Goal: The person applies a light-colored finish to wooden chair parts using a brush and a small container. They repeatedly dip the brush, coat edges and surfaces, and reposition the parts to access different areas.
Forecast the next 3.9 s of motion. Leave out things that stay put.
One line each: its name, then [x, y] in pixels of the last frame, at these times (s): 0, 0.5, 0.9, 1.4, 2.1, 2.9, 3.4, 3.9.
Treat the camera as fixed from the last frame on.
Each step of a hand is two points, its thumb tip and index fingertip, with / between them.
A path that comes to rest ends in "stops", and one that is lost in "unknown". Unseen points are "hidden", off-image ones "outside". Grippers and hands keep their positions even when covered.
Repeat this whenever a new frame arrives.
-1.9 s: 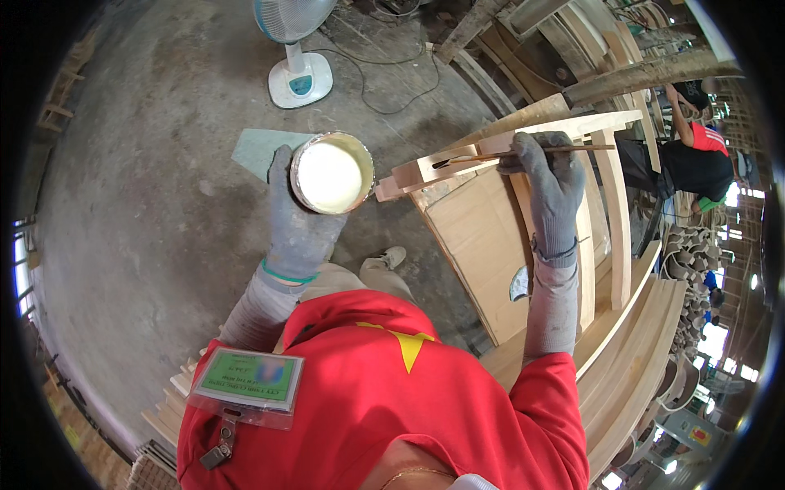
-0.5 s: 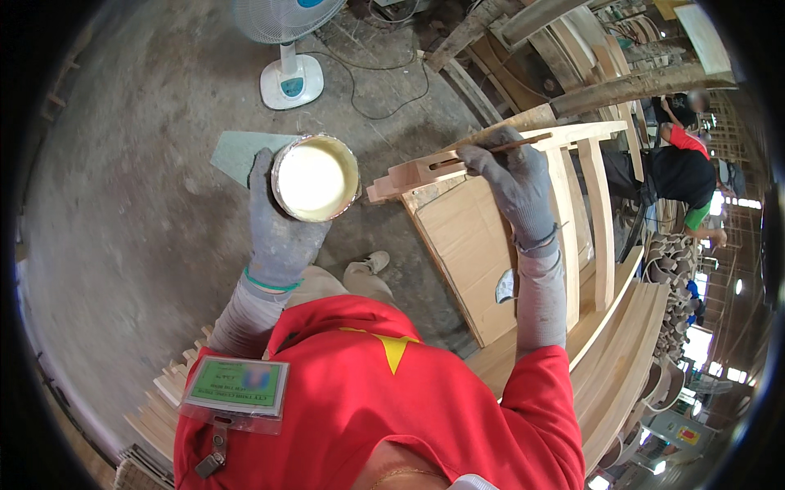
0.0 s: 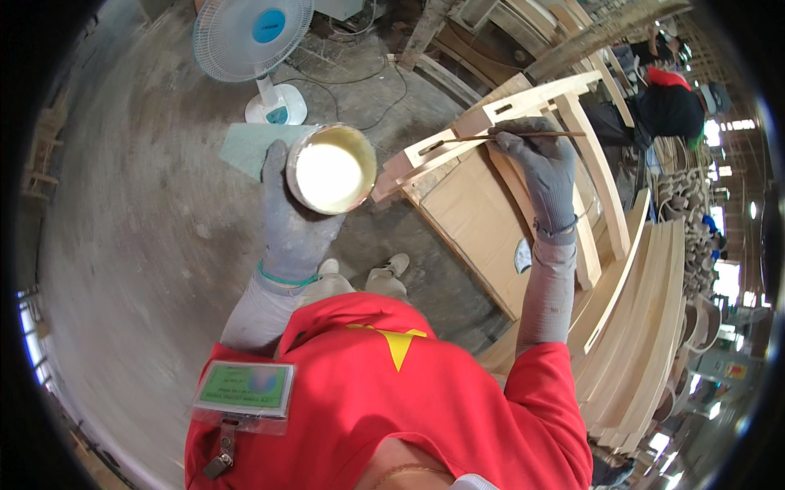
small white cup of glue: [331, 169] [451, 224] [544, 273] [583, 322] [556, 286] [564, 270] stops
thin wooden-handled brush: [505, 137] [523, 305] [571, 369] [568, 407] [559, 416] [570, 397] [563, 388] [566, 382]
left hand: [300, 168]/[321, 130] [410, 157]/[468, 172] [514, 219]/[561, 237] [582, 288]/[597, 289] [564, 257]/[571, 270] [566, 279]/[572, 258] [566, 283]/[568, 250] [564, 287]/[567, 250]
right hand: [506, 140]/[506, 129] [519, 321]/[543, 301] [575, 383]/[588, 380] [564, 414]/[571, 409] [561, 405]/[558, 406] [571, 384]/[566, 387] [563, 377]/[559, 379] [557, 372]/[561, 371]

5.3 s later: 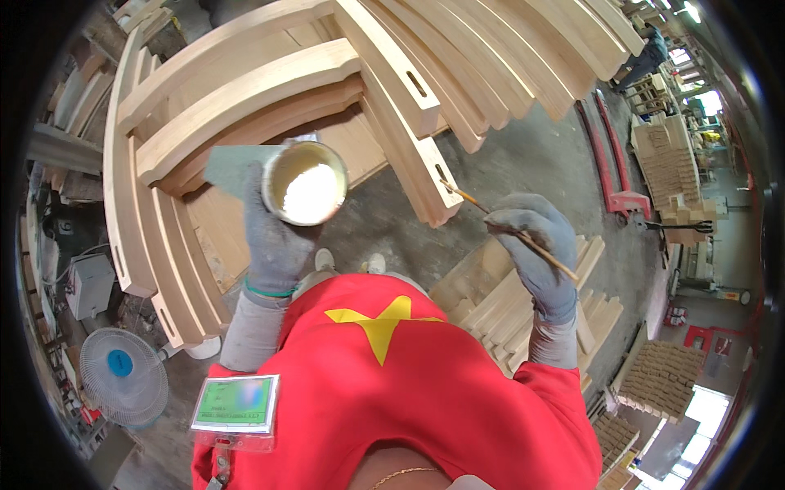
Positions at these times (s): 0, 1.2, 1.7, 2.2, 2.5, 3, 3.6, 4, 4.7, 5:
small white cup of glue: [304, 184] [300, 226] [321, 215] [323, 214] [312, 234] [261, 290] [224, 321] [217, 361] [271, 331] [275, 347]
thin wooden-handled brush: [509, 228] [474, 205] [441, 194] [439, 191] [440, 191] [450, 194] [457, 193] [460, 190] [451, 189] [447, 190]
left hand: [253, 178]/[293, 149] [251, 223]/[291, 189] [283, 217]/[317, 183] [281, 221]/[319, 186] [266, 241]/[308, 200] [223, 302]/[244, 264] [186, 333]/[207, 297] [187, 372]/[199, 342] [225, 344]/[255, 305] [237, 365]/[257, 325]
right hand: [500, 231]/[502, 226] [444, 225]/[463, 186] [410, 208]/[433, 175] [405, 204]/[430, 174] [404, 204]/[428, 175] [413, 202]/[437, 178] [425, 190]/[448, 179] [424, 187]/[455, 167] [419, 189]/[439, 163] [416, 193]/[435, 167]

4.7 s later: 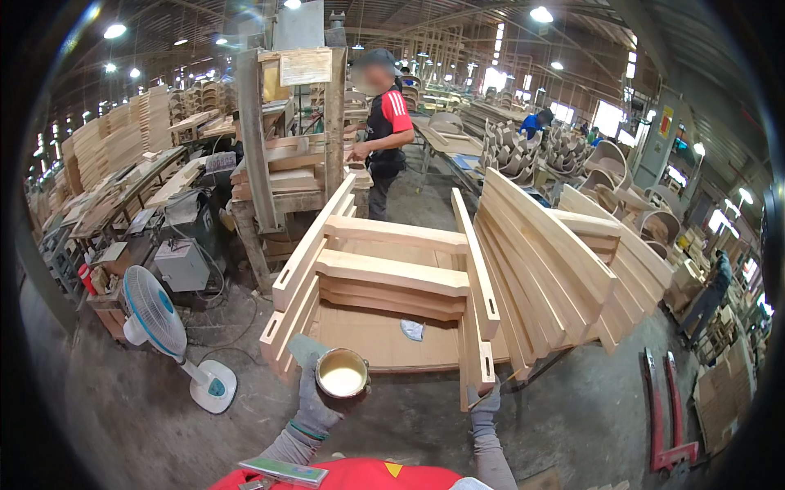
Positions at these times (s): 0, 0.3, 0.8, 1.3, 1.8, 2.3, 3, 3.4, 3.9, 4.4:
small white cup of glue: [341, 375] [334, 384] [340, 390] [333, 394] [336, 389] [338, 393] [332, 393] [323, 392] stops
left hand: [310, 357]/[347, 356] [305, 370]/[338, 365] [313, 381]/[344, 371] [308, 384]/[340, 377] [309, 380]/[339, 373] [316, 381]/[343, 376] [305, 383]/[334, 375] [296, 384]/[322, 374] [301, 385]/[322, 374] [346, 410]/[322, 377]

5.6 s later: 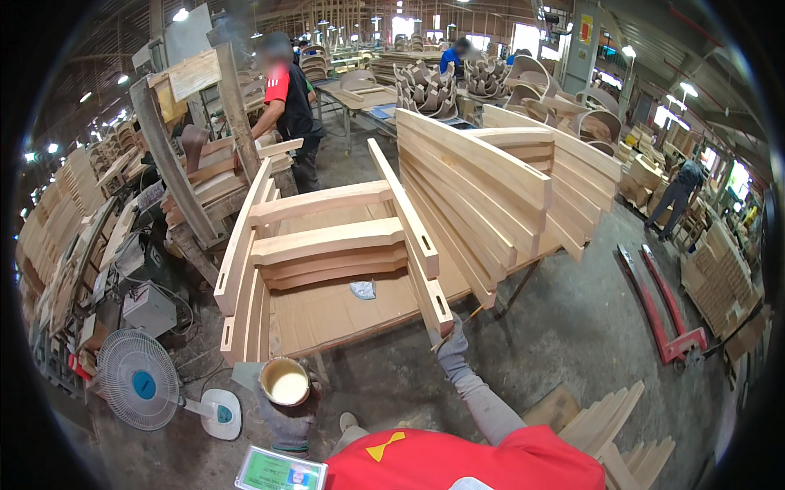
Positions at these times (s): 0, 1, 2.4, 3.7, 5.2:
left hand: [284, 388]/[277, 365] [293, 386]/[284, 363] [294, 383]/[277, 361] [300, 390]/[276, 364] [305, 396]/[275, 367]

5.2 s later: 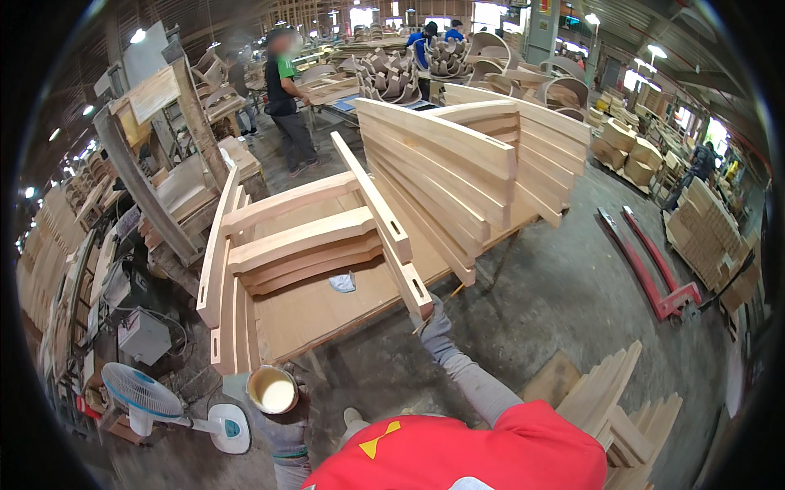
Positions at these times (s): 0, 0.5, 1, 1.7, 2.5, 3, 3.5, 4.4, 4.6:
small white cup of glue: [272, 390] [274, 390] [276, 390] [278, 391] [280, 391] [253, 400] [210, 385] [215, 367] [210, 368]
thin wooden-handled brush: [438, 310] [438, 310] [437, 311] [438, 311] [440, 311] [444, 314] [449, 309] [317, 291] [242, 337]
left hand: [295, 397]/[263, 373] [277, 398]/[269, 372] [269, 395]/[272, 371] [277, 395]/[272, 372] [253, 390]/[278, 371] [225, 403]/[242, 380] [189, 391]/[200, 369] [182, 380]/[198, 350] [178, 378]/[193, 351]
right hand: [410, 315]/[429, 293] [411, 315]/[428, 293] [412, 314]/[429, 292] [412, 314]/[428, 293] [416, 313]/[432, 292] [421, 310]/[438, 294] [427, 313]/[438, 306] [319, 293]/[311, 286] [246, 342]/[237, 328]

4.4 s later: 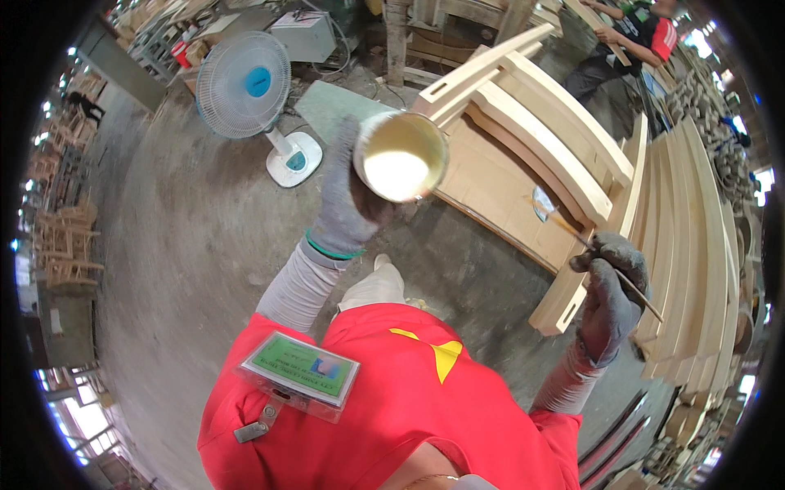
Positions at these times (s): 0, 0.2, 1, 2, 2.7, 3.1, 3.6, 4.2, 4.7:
small white cup of glue: [400, 157] [398, 154] [334, 111] [286, 219] [289, 231] [288, 234] [293, 231] [286, 210] [327, 149]
thin wooden-handled brush: [604, 260] [514, 204] [424, 120] [417, 113] [411, 114] [412, 116] [402, 119] [408, 115] [459, 108]
left hand: [339, 126]/[401, 117] [337, 120]/[396, 113] [280, 123]/[306, 93] [284, 216]/[270, 205] [269, 240]/[271, 220] [256, 250]/[267, 221] [308, 228]/[273, 223] [261, 219]/[269, 198] [298, 146]/[316, 127]
right hand: [602, 263]/[603, 247] [511, 215]/[522, 189] [441, 110]/[439, 101] [412, 104]/[411, 108] [400, 115]/[403, 116] [402, 116]/[406, 115] [393, 126]/[396, 122] [401, 119]/[400, 116] [456, 108]/[458, 98]

